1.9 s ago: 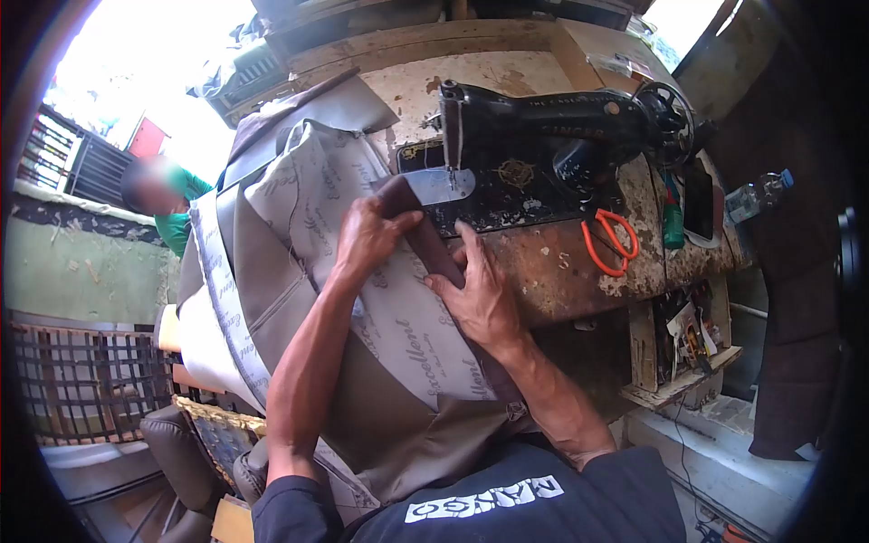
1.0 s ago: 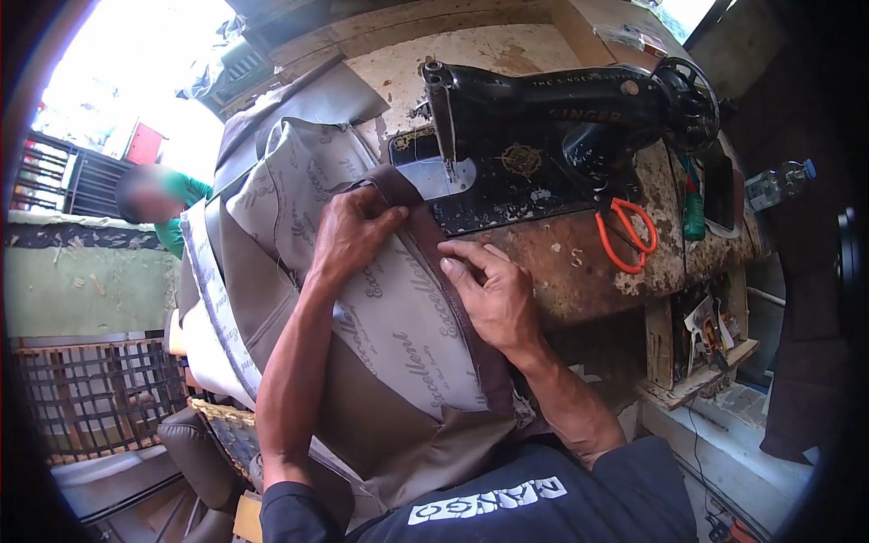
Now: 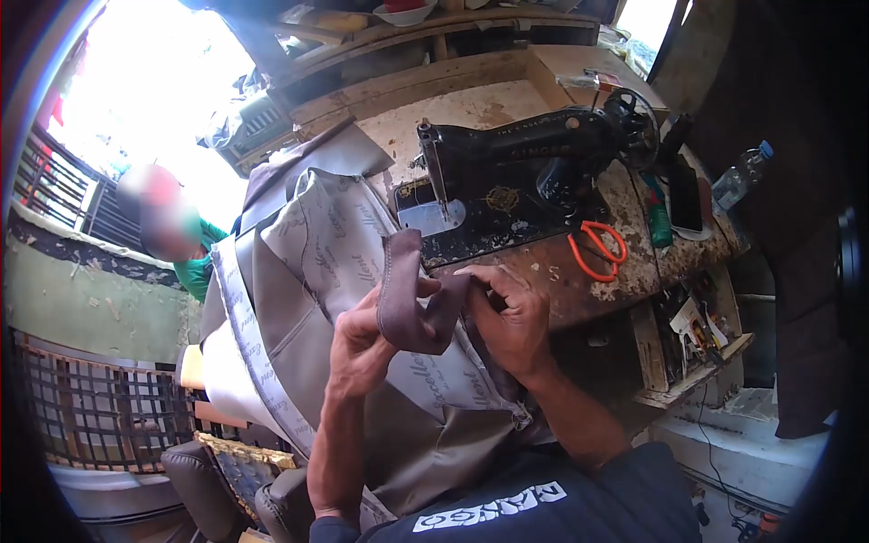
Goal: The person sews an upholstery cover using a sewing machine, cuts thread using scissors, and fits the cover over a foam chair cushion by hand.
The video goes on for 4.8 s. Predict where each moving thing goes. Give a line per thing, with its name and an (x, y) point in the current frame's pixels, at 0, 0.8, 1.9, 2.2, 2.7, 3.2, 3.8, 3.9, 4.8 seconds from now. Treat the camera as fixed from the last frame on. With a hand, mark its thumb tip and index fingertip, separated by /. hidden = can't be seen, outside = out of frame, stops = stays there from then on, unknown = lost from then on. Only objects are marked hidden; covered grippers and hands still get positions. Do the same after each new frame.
dark brown fabric strip: (421, 326) (465, 320) (460, 366) (452, 370) (479, 368) (471, 305) (408, 268) (419, 272) (425, 268)
orange-handled scissors: (592, 243) (592, 243) (583, 331) (576, 330) (606, 235) stops
left hand: (418, 332)/(427, 327) (468, 310)/(458, 282) (501, 323)/(457, 226) (491, 330)/(442, 221) (486, 310)/(486, 287) (438, 322)/(438, 299) (429, 335)/(424, 310) stops
right hand: (470, 285)/(466, 269) (494, 306)/(483, 284) (575, 373)/(592, 314) (568, 375)/(581, 322) (556, 308)/(550, 258) (479, 280)/(477, 270) (418, 278)/(429, 300) (431, 283)/(440, 306) (429, 279)/(445, 285)

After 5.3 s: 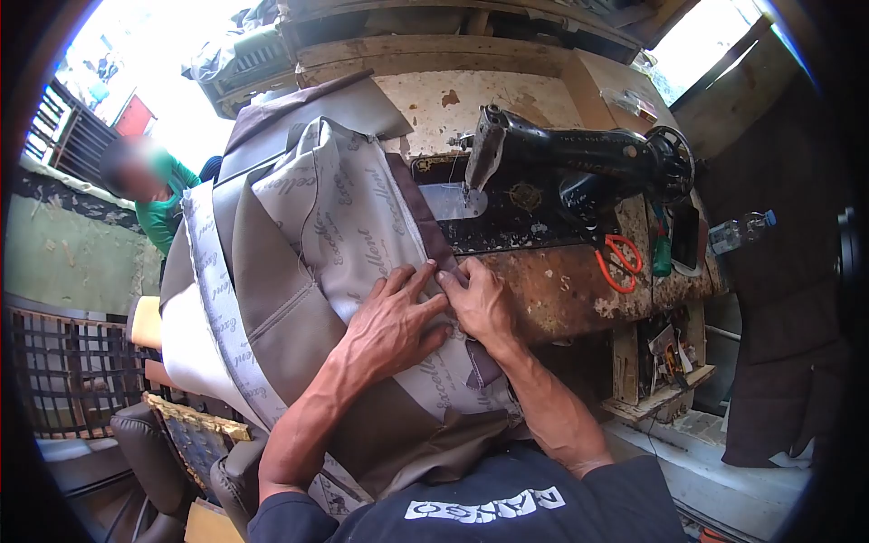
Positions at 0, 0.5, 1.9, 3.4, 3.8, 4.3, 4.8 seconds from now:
gray upholstery cover with printed lining: (312, 278) (289, 270) (341, 283) (354, 268) (354, 268) (356, 270) (353, 277)
dark brown fabric strip: (443, 255) (435, 241) (435, 236) (434, 237) (434, 237) (434, 238) (420, 221)
left hand: (441, 332)/(442, 301) (416, 223)/(415, 203) (393, 175)/(387, 161) (385, 159)/(384, 159) (385, 159)/(383, 158) (386, 160)/(382, 157) (385, 131)/(370, 145)
right hand: (443, 274)/(458, 275) (444, 278)/(428, 253) (441, 277)/(426, 255) (438, 266)/(429, 255) (441, 266)/(430, 253) (442, 266)/(429, 251) (441, 257)/(435, 235)

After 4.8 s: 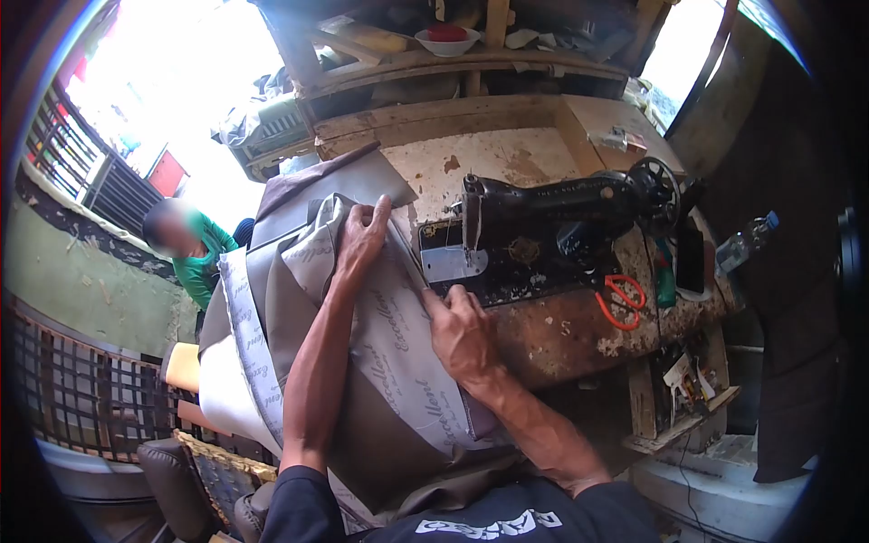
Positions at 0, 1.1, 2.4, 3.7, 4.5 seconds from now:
dark brown fabric strip: (421, 282) (432, 324) (431, 317) (429, 312) (487, 374)
left hand: (386, 204)/(376, 216) (396, 233)/(389, 228) (396, 229)/(387, 225) (401, 255)/(394, 235) (475, 313)/(473, 282)
right hand: (439, 313)/(433, 294) (456, 381)/(450, 345) (456, 373)/(451, 338) (431, 329)/(442, 320) (497, 380)/(504, 377)

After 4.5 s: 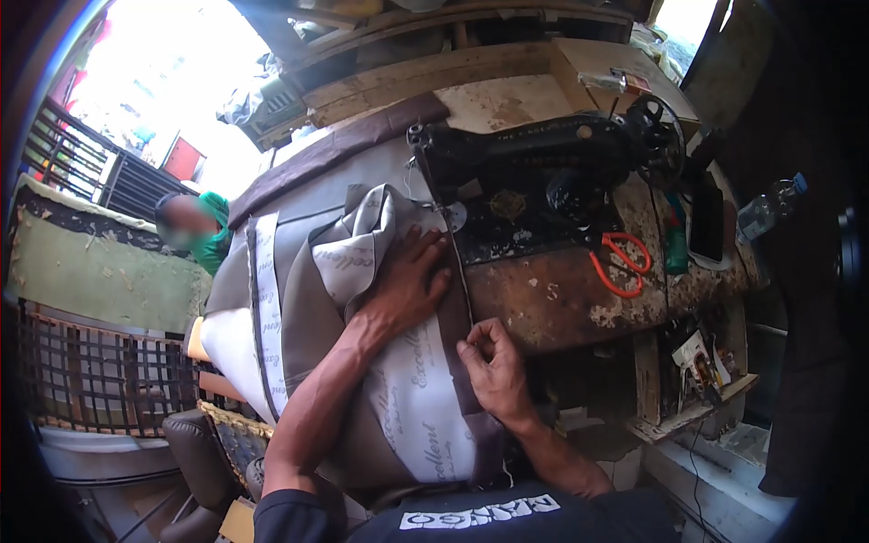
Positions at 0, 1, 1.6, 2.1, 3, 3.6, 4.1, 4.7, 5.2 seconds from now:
gray upholstery cover with printed lining: (333, 305) (330, 286) hidden hidden (327, 276) (323, 277) (325, 273) (357, 288) (348, 315)
dark brown fabric strip: (455, 339) (461, 327) hidden hidden (457, 316) (456, 317) (456, 314) (458, 320) (454, 335)
left hand: (444, 273)/(444, 240) (443, 256)/(443, 220) unknown
right hand: (464, 347)/(473, 344) (469, 244)/(476, 252) (453, 144)/(433, 137) (459, 160)/(453, 154) (465, 152)/(458, 151) (457, 180)/(450, 154) (457, 162)/(454, 157) (467, 313)/(471, 305) (458, 338)/(461, 322)

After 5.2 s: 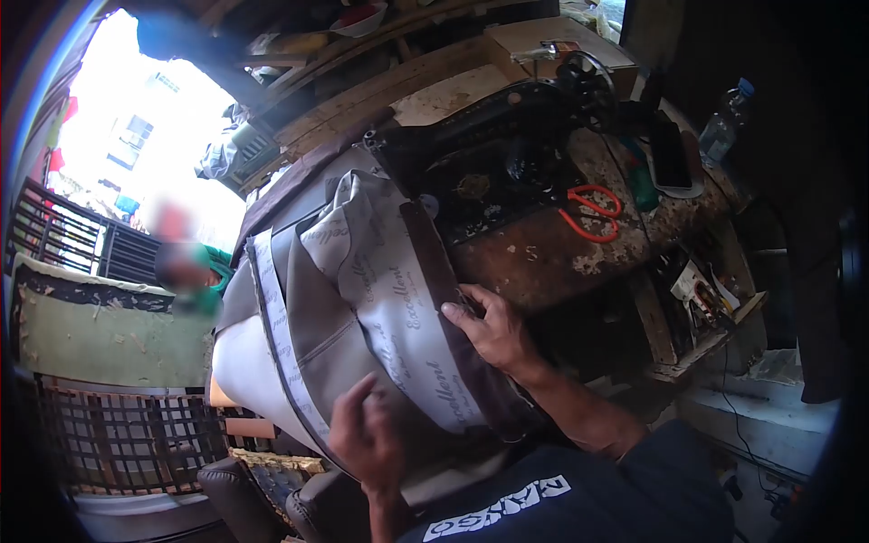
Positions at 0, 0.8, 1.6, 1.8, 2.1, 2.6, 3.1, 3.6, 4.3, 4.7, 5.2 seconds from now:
gray upholstery cover with printed lining: (346, 305) (404, 320) (388, 355) (391, 354) (434, 332) (387, 328) (346, 293) (323, 280) (323, 284) (324, 279) (328, 264)
dark brown fabric strip: (445, 305) (357, 249) (376, 262) (371, 287) (412, 264) (413, 256) (425, 270) (435, 309) (443, 307) (439, 296) (435, 279)
left hand: (374, 401)/(369, 383) (387, 236)/(372, 223) (428, 253)/(413, 256) (429, 271)/(417, 260) (406, 279)/(399, 270) (414, 268)/(410, 253) (427, 298)/(428, 287) (420, 251)/(424, 234) (413, 269)/(427, 238) (410, 261)/(424, 232) (407, 245)/(419, 218)
right hand: (448, 305)/(451, 294) (435, 292)/(418, 281) (395, 318)/(381, 311) (406, 381)/(399, 378) (488, 287)/(482, 279) (424, 243)/(433, 245) (433, 243)/(431, 231) (434, 254)/(427, 248) (390, 184)/(390, 175) (388, 181)/(387, 176) (382, 168)/(379, 163)

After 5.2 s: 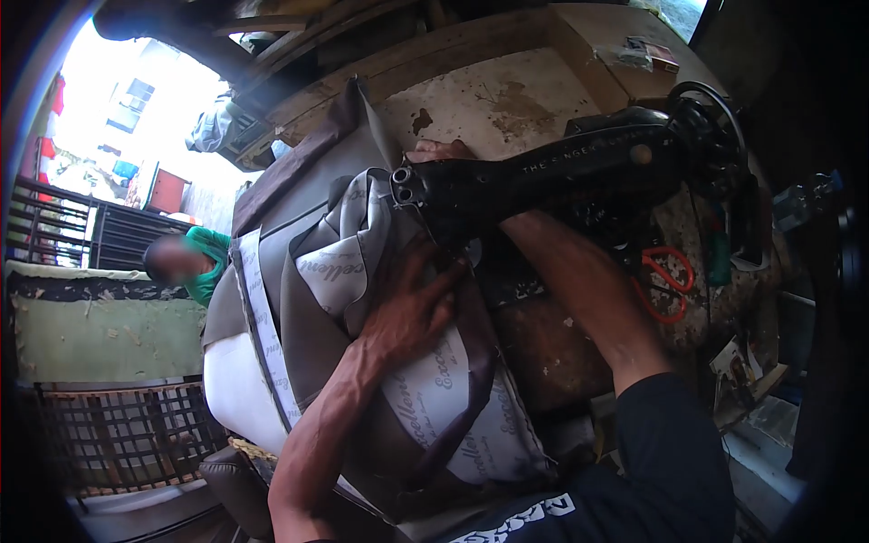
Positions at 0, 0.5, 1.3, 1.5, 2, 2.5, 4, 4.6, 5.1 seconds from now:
gray upholstery cover with printed lining: (339, 323) (340, 314) (367, 367) (369, 377) (366, 375) (370, 353) (353, 323) (341, 303) (339, 303)
dark brown fabric strip: (478, 353) (474, 345) (470, 377) (477, 384) (481, 383) (482, 376) (493, 341) (486, 303) (483, 294)
left hand: (444, 304)/(461, 266) (439, 291)/(464, 259) (453, 342)/(474, 315) (462, 342)/(477, 319) (468, 338)/(482, 313) (475, 353)/(494, 326) (462, 346)/(484, 316) (448, 311)/(470, 276) (451, 302)/(470, 270)
right hand: (411, 184)/(407, 176) (404, 174)/(406, 165) (499, 343)/(502, 330) (497, 345)/(499, 334) (494, 354)/(495, 336) (498, 351)/(498, 333) (408, 174)/(415, 176) (393, 150)/(400, 153) (387, 145)/(396, 148)

